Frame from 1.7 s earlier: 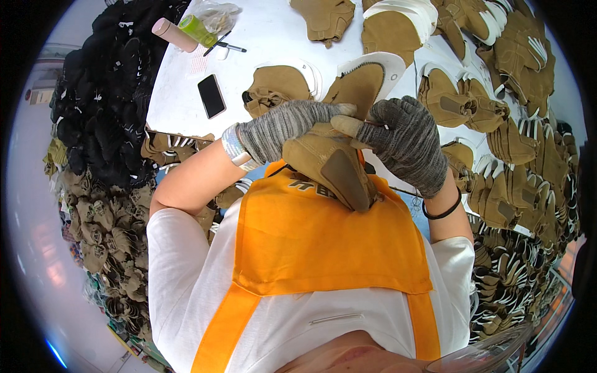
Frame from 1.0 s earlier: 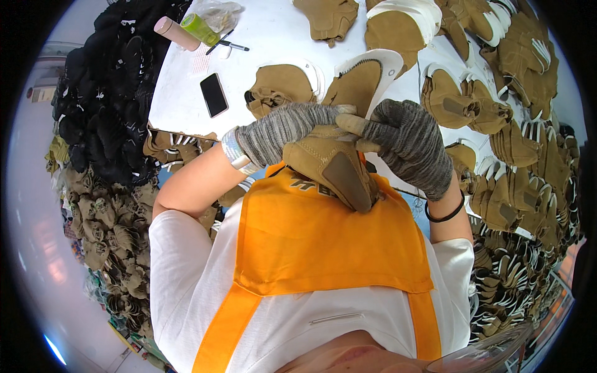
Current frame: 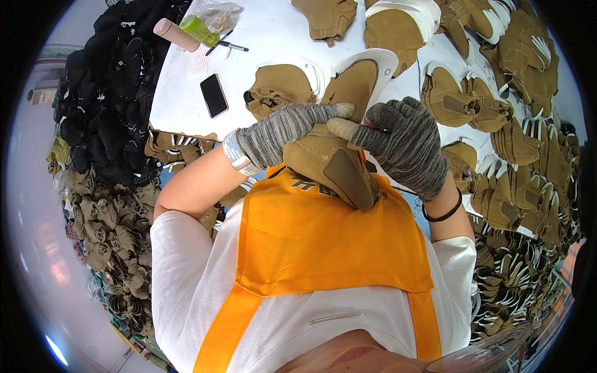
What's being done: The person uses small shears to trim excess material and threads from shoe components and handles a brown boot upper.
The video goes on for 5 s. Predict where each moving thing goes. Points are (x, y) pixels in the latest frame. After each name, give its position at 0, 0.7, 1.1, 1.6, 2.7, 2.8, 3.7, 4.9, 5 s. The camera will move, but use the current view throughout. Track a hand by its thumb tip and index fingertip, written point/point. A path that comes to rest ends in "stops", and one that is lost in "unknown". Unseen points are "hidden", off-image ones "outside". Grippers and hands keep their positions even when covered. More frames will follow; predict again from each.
brown boot upper with white toe edge: (338, 145) (335, 134) (333, 140) (328, 143) (331, 141) (329, 141) (314, 71) (298, 63) (303, 59)
small pink thread shears: (362, 129) (356, 138) (341, 145) (356, 134) (360, 128) (359, 127) (418, 82) (374, 102) (377, 104)
left hand: (341, 105)/(349, 122) (326, 96)/(348, 115) (324, 108)/(341, 121) (316, 130)/(333, 120) (317, 109)/(341, 126) (317, 111)/(340, 127) (283, 64)/(306, 68) (239, 82)/(269, 53) (255, 82)/(277, 54)
right hand: (364, 136)/(339, 125) (362, 145)/(348, 119) (359, 159)/(344, 139) (350, 152)/(328, 128) (361, 144)/(335, 122) (356, 146)/(334, 123) (423, 86)/(399, 76) (376, 115)/(354, 101) (371, 116)/(355, 88)

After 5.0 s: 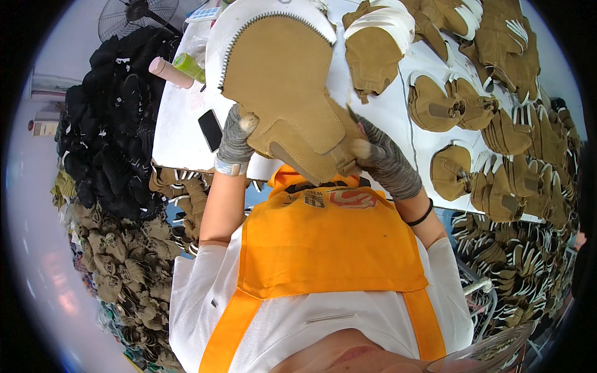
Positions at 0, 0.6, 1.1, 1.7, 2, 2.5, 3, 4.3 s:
brown boot upper with white toe edge: (287, 93) (344, 68) (343, 109) (333, 158) stops
small pink thread shears: (358, 126) (384, 117) (372, 138) (357, 162) (349, 167) (348, 162) (353, 153) (336, 159)
left hand: (248, 119)/(265, 90) (331, 134)/(324, 83) (333, 153)/(326, 100) (321, 188)/(328, 153) (326, 194)/(329, 164) (322, 183)/(325, 170) (336, 183)/(334, 158) (322, 169)/(325, 164)
right hand: (353, 138)/(338, 113) (366, 123)/(360, 119) (383, 133)/(376, 124) (341, 183)/(345, 146) (337, 185)/(345, 164) (337, 169)/(342, 168) (336, 157)/(335, 159) (348, 169)/(339, 146)

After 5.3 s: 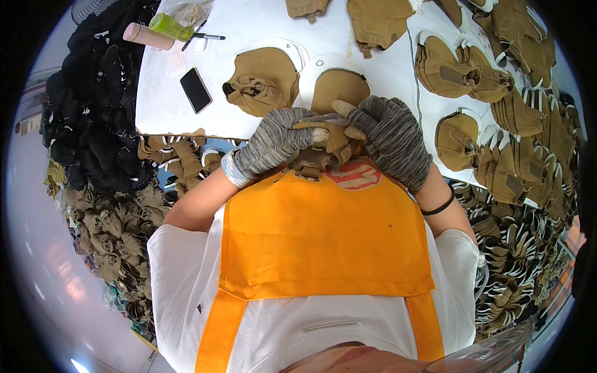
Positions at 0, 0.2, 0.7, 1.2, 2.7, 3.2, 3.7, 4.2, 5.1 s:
brown boot upper with white toe edge: (334, 119) (336, 120) (338, 123) (343, 130) (342, 130) (343, 130) (345, 129) stops
small pink thread shears: (338, 121) (338, 121) (335, 127) (341, 136) (337, 128) (339, 130) (340, 125) (340, 124) (345, 128)
left hand: (325, 137)/(323, 128) (327, 138)/(323, 129) (332, 147)/(325, 132) (337, 155)/(329, 136) (336, 144)/(334, 134) (339, 147)/(334, 134) (343, 144)/(328, 131) (345, 149)/(330, 129) (350, 151)/(334, 134)

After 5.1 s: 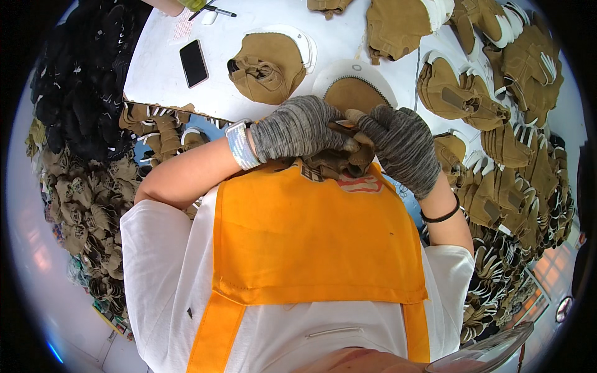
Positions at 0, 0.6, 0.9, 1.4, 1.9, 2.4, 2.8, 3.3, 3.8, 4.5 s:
brown boot upper with white toe edge: (351, 126) (356, 91) (365, 91) (355, 101) (337, 119) (339, 125) (340, 127) (343, 128) (345, 129) (346, 104)
small pink thread shears: (349, 128) (400, 140) (382, 125) (413, 94) (336, 112) (337, 119) (336, 126) (343, 130) (340, 132) (415, 102)
left hand: (352, 151)/(335, 131) (342, 119)/(342, 96) (341, 98)/(343, 83) (339, 111)/(337, 93) (323, 127)/(329, 112) (324, 137)/(331, 118) (325, 143)/(332, 123) (328, 145)/(333, 123) (328, 145)/(333, 125) (337, 114)/(341, 97)
right hand: (366, 139)/(354, 116) (396, 136)/(402, 133) (383, 124)/(388, 121) (411, 100)/(407, 85) (365, 133)/(354, 102) (368, 141)/(355, 108) (360, 142)/(348, 113) (364, 146)/(358, 118) (367, 147)/(354, 119) (414, 106)/(410, 101)

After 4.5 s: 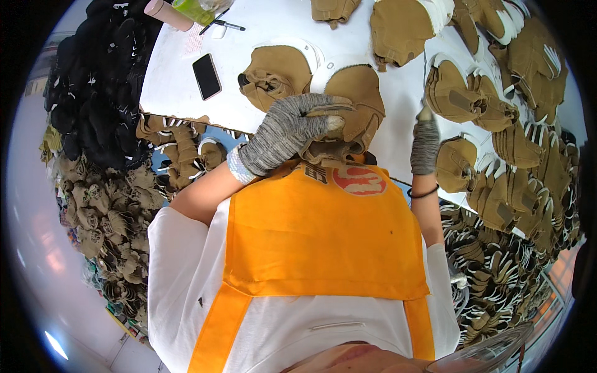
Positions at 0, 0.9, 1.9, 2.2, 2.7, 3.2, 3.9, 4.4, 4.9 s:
brown boot upper with white toe edge: (350, 114) (347, 85) (341, 63) (348, 60) (330, 42) (309, 30) (314, 30) (294, 24) (309, 57)
small pink thread shears: (423, 107) hidden hidden hidden hidden (417, 142) (417, 142) (417, 142) hidden
left hand: (340, 124)/(345, 107) (283, 86)/(296, 71) (299, 64)/(323, 53) (331, 90)/(337, 68) (332, 90)/(325, 66) (309, 83)/(308, 57) (322, 86)/(315, 60) (281, 76)/(288, 42) (245, 55)/(286, 39)
right hand: (421, 111)/(418, 106) (404, 85)/(370, 61) (356, 98)/(354, 70) (443, 65)/(428, 49) (363, 70)/(380, 62) (401, 41)/(419, 39) (352, 70)/(366, 53) (423, 39)/(429, 36) (394, 56)/(360, 49)

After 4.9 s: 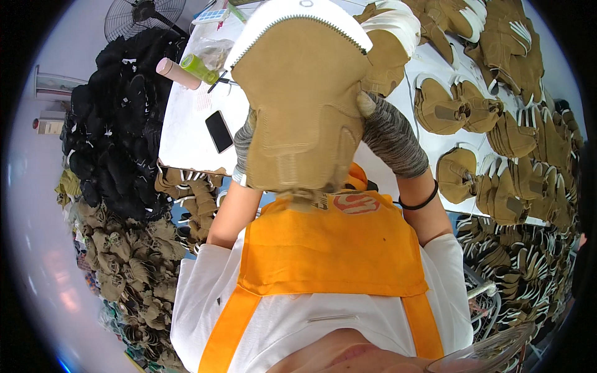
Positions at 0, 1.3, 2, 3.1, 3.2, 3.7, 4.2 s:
brown boot upper with white toe edge: (300, 107) (304, 109) (321, 159) (318, 159) (320, 158) (312, 149) (317, 173)
small pink thread shears: hidden hidden hidden (396, 127) (389, 112) (352, 134) (355, 143)
left hand: (251, 112)/(282, 94) (283, 105)/(244, 86) (320, 197)/(305, 138) (322, 198)/(311, 129) (321, 196)/(307, 129) (324, 186)/(313, 119) (334, 185)/(321, 165)
right hand: (362, 92)/(339, 92) (349, 92)/(334, 84) (327, 125)/(320, 129) (393, 122)/(388, 123) (383, 112)/(375, 104) (337, 150)/(325, 134) (337, 160)/(335, 131)

